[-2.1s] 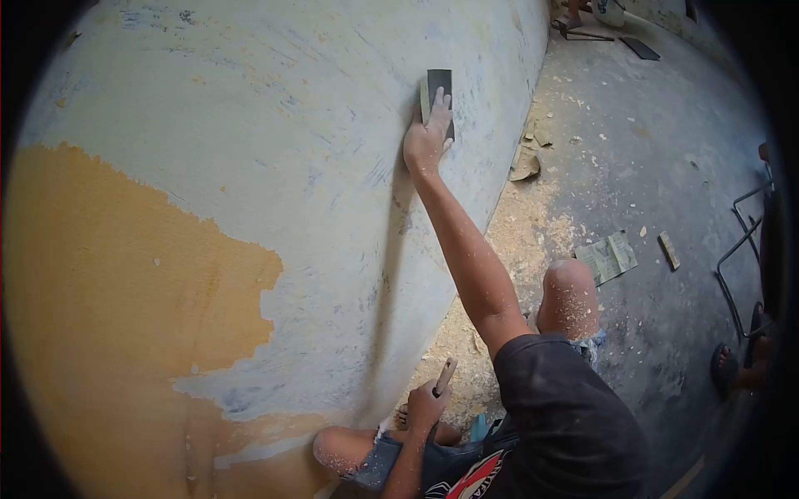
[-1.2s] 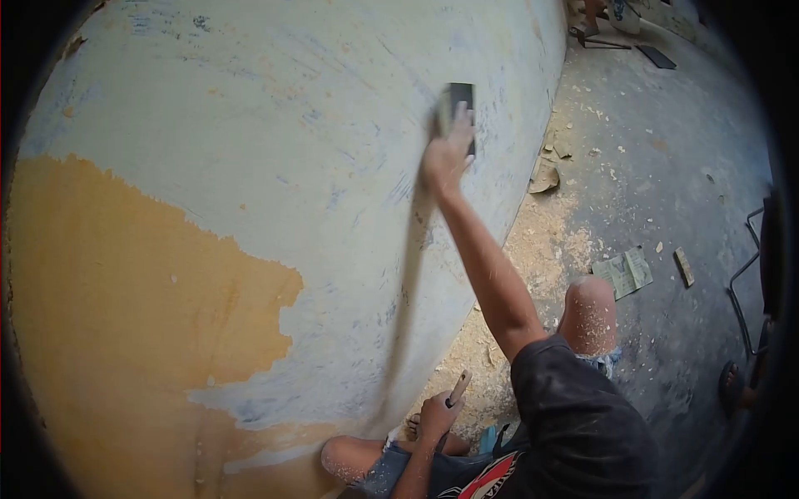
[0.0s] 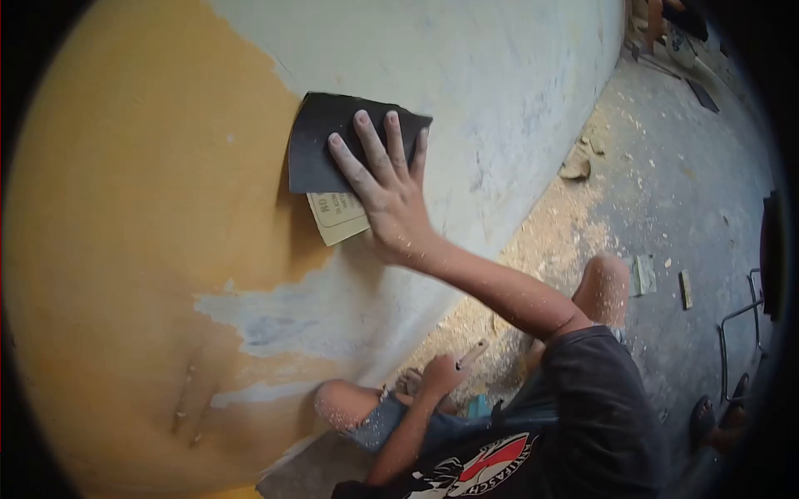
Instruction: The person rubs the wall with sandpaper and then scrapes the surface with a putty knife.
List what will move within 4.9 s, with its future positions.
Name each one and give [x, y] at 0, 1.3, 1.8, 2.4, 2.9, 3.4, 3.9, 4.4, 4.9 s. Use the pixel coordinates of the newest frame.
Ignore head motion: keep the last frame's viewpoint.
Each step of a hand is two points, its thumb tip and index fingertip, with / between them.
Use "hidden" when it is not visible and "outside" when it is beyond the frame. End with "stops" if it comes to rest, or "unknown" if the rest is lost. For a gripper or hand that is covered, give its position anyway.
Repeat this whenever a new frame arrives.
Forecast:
folded black sandpaper sheet: [350, 156] [512, 172] [530, 158] [536, 127] [509, 122] [546, 122] [557, 156] [525, 163] [496, 204]
putty knife with wooden handle: [463, 362] [440, 378] [453, 370] hidden hidden hidden [444, 378] stops
left hand: [472, 367]/[460, 363] [445, 382]/[444, 376] [461, 376]/[464, 365] [443, 389]/[458, 370] [446, 388]/[450, 379] [452, 381]/[451, 383] [453, 384]/[445, 389] [459, 379]/[450, 382] [460, 376]/[451, 378]
right hand: [380, 156]/[364, 96] [470, 200]/[492, 178] [498, 175]/[520, 159] [514, 138]/[538, 121] [512, 129]/[538, 101] [525, 128]/[548, 118] [549, 146]/[557, 147] [527, 164]/[539, 161] [473, 216]/[496, 200]

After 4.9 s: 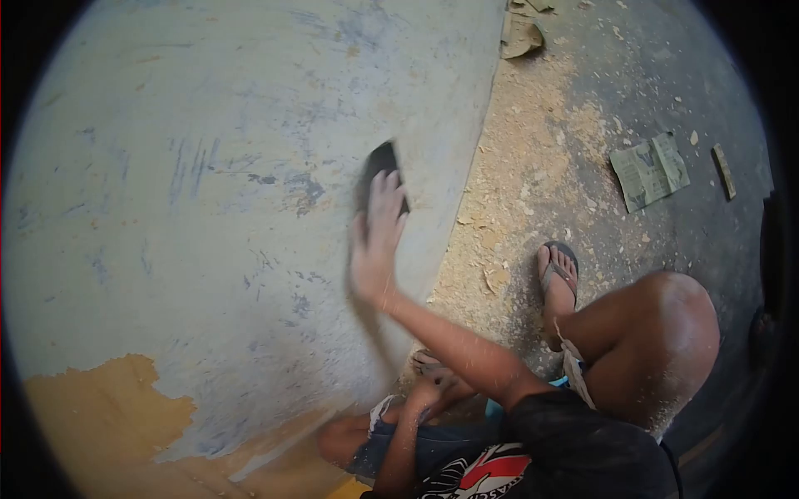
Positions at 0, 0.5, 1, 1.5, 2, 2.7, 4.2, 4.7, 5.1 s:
folded black sandpaper sheet: [383, 182] [367, 204] [343, 181] [303, 248] [253, 334] [206, 321] [213, 319] [213, 331] [242, 382]
left hand: [454, 376]/[448, 375] [451, 393]/[448, 391] [451, 380]/[449, 380] [457, 373]/[453, 361] [464, 390]/[462, 380] [452, 382]/[447, 382] [465, 385]/[462, 371] [453, 388]/[449, 380] [452, 404]/[452, 392]
right hand: [355, 221]/[381, 176] [305, 322]/[311, 279] [303, 272]/[324, 215] [300, 307]/[292, 265] [253, 357]/[236, 311] [221, 365]/[188, 325] [236, 391]/[211, 353] [232, 374]/[201, 340] [249, 375]/[211, 353]

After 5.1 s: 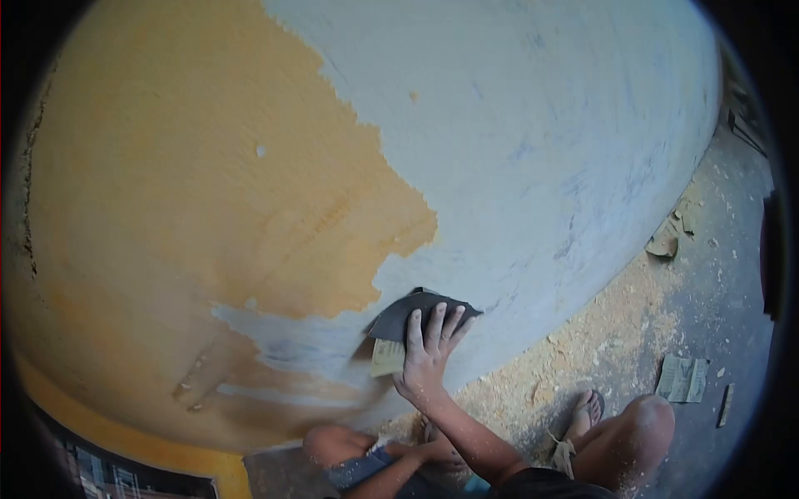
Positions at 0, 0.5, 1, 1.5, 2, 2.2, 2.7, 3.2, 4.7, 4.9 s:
folded black sandpaper sheet: [416, 324] [450, 318] [489, 256] [479, 304] [459, 349] [455, 344] [427, 333] [398, 351] [405, 316] [401, 343]
right hand: [414, 324]/[431, 281] [423, 330]/[455, 295] [418, 318]/[451, 275] [441, 326]/[478, 294] [441, 350]/[470, 331] [434, 357]/[463, 339] [391, 370]/[409, 342] [382, 366]/[391, 338] [377, 354]/[396, 318] [380, 359]/[391, 326]

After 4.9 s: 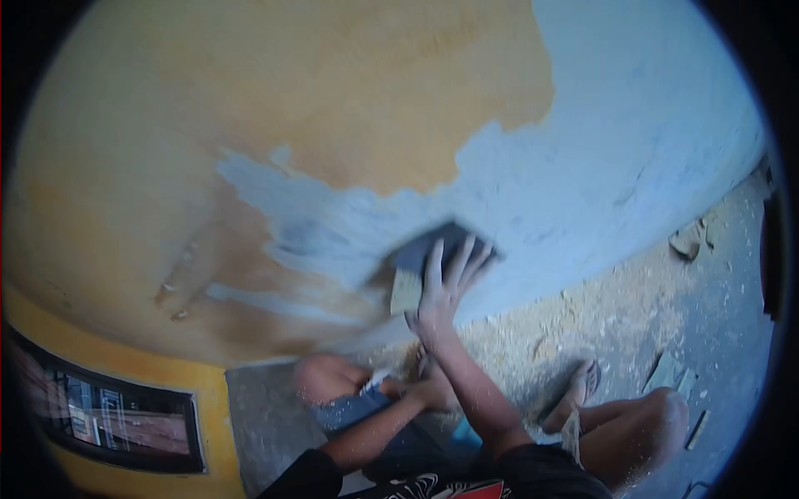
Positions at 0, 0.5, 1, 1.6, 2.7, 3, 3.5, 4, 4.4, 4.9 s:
folded black sandpaper sheet: [439, 258] [445, 299] [512, 276] [536, 270] [554, 289] stops
right hand: [409, 274]/[434, 235] [425, 301]/[437, 278] [481, 280]/[519, 272] [524, 265]/[550, 267] [551, 283]/[539, 282] [551, 282]/[539, 281] unknown

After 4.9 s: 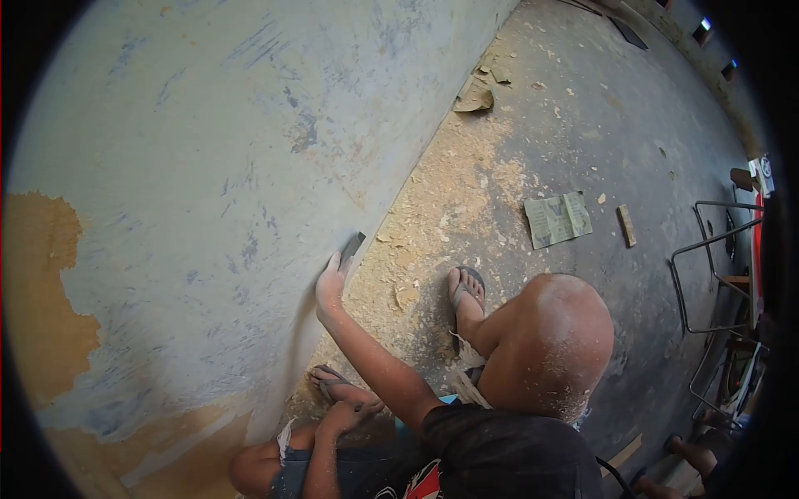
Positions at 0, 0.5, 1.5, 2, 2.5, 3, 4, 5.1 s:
folded black sandpaper sheet: [351, 249] [346, 259] [355, 312] [353, 320] [291, 349] [239, 402] [240, 375] [382, 373]
putty knife with wooden handle: [363, 407] [363, 410] [356, 413] [345, 402] [308, 407] [298, 414] [250, 442] [275, 421]
left hand: [375, 407]/[369, 407] [373, 410]/[363, 409] [373, 420]/[356, 414] [326, 388]/[336, 388] [269, 399]/[295, 388] [256, 412]/[285, 394] [228, 419]/[241, 430] [272, 412]/[282, 418]
right hand: [337, 253]/[348, 253] [326, 258]/[341, 260] [337, 308]/[325, 303] [339, 329]/[342, 319] [280, 349]/[272, 346] [224, 422]/[224, 404] [243, 403]/[224, 380] [393, 384]/[376, 373]

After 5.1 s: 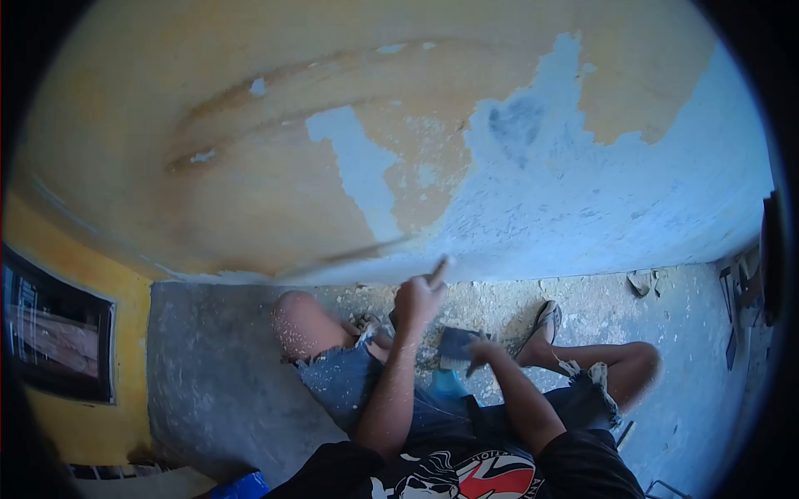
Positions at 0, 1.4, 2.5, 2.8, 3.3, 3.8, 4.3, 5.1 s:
putty knife with wooden handle: [427, 287] [424, 278] [426, 278] [423, 271] [421, 264] [417, 258] [408, 259] [405, 262]
left hand: [442, 281]/[432, 292] [424, 269]/[429, 270] [425, 270]/[429, 271] [422, 264]/[427, 265] [422, 256]/[427, 258] [419, 248]/[423, 249] [408, 247]/[414, 251] [406, 249]/[412, 252]
right hand: [468, 361]/[461, 343] [435, 296]/[438, 284] [437, 296]/[438, 287] [436, 292]/[437, 282] [435, 285]/[437, 276] [432, 282]/[434, 270] [421, 280]/[423, 269] [413, 285]/[418, 270]

